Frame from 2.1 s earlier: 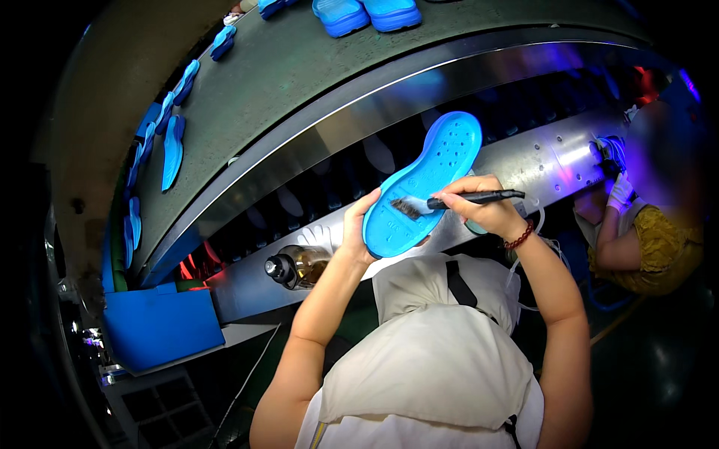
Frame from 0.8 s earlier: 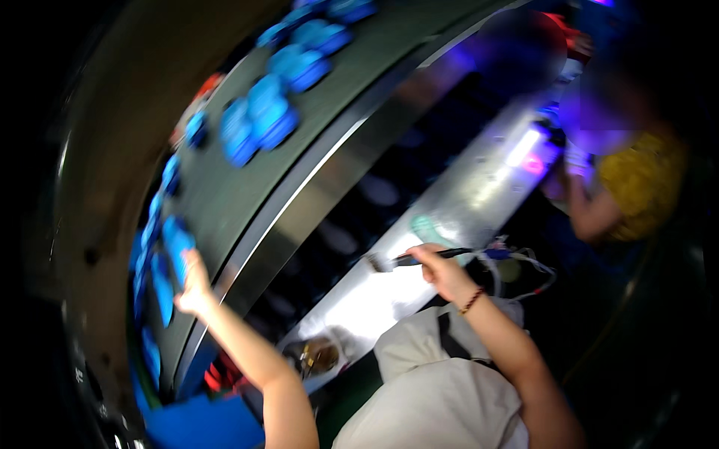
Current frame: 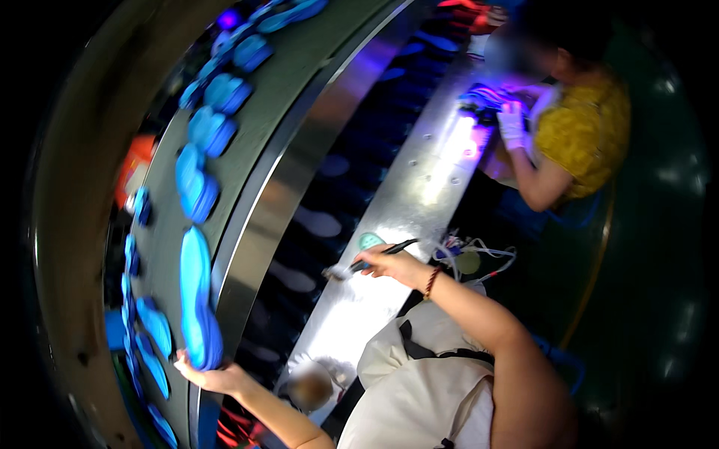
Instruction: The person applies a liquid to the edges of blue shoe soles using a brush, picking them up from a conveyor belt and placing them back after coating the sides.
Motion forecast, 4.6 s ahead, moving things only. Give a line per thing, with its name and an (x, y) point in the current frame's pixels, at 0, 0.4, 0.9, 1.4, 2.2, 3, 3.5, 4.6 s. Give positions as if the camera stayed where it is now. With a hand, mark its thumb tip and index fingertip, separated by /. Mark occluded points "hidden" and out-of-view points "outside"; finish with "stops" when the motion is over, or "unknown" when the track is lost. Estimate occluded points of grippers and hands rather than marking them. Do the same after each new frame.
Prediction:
blue shoe sole: (199, 297) (250, 328) (318, 327) (336, 317) (327, 320) (271, 328) (262, 329) (253, 287)
black-handled brush with hose: (368, 262) (390, 218) (334, 292) (313, 280) (343, 334) (360, 338) (374, 323) (334, 320)
left hand: (185, 345)/(182, 333) (267, 387)/(276, 348) (275, 343)/(312, 298) (294, 331)/(324, 291) (280, 331)/(315, 291) (243, 354)/(265, 301) (231, 352)/(253, 299) (241, 332)/(267, 281)
right hand: (367, 252)/(358, 258) (397, 206)/(388, 212) (339, 294)/(326, 284) (306, 289)/(301, 282) (338, 343)/(326, 337) (361, 349)/(344, 343) (371, 341)/(355, 335) (340, 330)/(325, 321)

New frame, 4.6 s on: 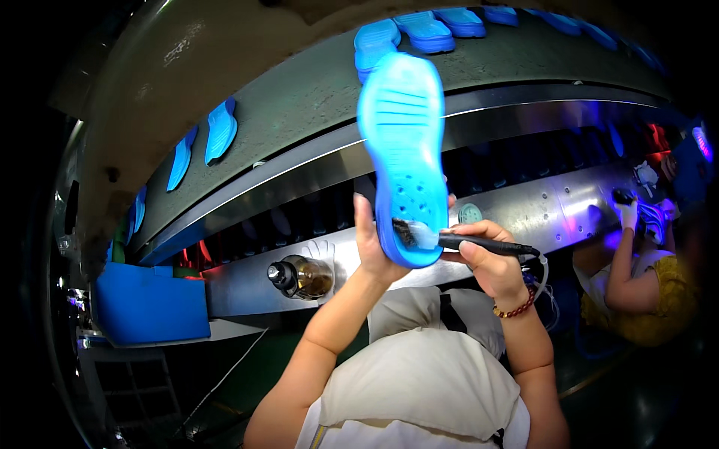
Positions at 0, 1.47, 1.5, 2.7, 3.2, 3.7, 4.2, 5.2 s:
blue shoe sole: (404, 159) (430, 218) (425, 219) (386, 218) (381, 200) (398, 166) (411, 156) (443, 226)
black-handled brush with hose: (461, 241) (507, 261) (506, 264) (466, 298) (473, 265) (451, 270) (453, 264) (508, 258)
left hand: (352, 185)/(413, 165) (383, 190)/(411, 203) (370, 184)/(407, 199) (326, 200)/(385, 172) (317, 169)/(381, 147) (361, 205)/(394, 183) (362, 185)/(398, 172) (412, 211)/(431, 222)
right hand: (459, 253)/(451, 237) (497, 273)/(489, 257) (497, 276)/(490, 259) (458, 304)/(449, 293) (474, 274)/(466, 260) (440, 285)/(437, 269) (443, 281)/(437, 269) (498, 272)/(486, 262)

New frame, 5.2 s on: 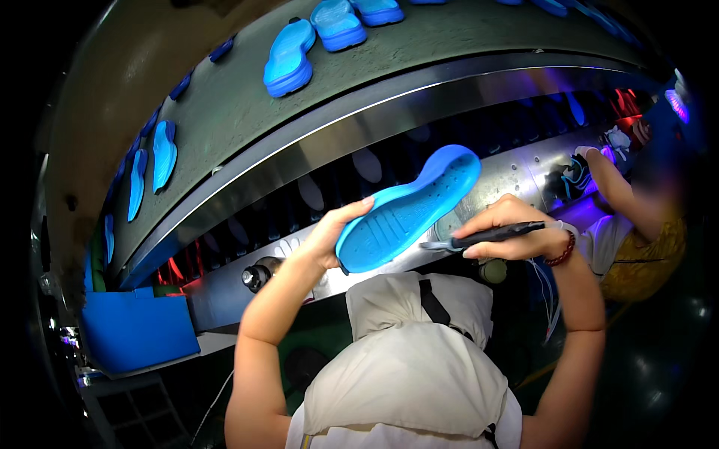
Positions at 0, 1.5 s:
blue shoe sole: (409, 210) (186, 132)
left hand: (374, 199)/(397, 207) (298, 72)/(302, 36)
right hand: (471, 253)/(458, 243) (479, 227)/(470, 225)

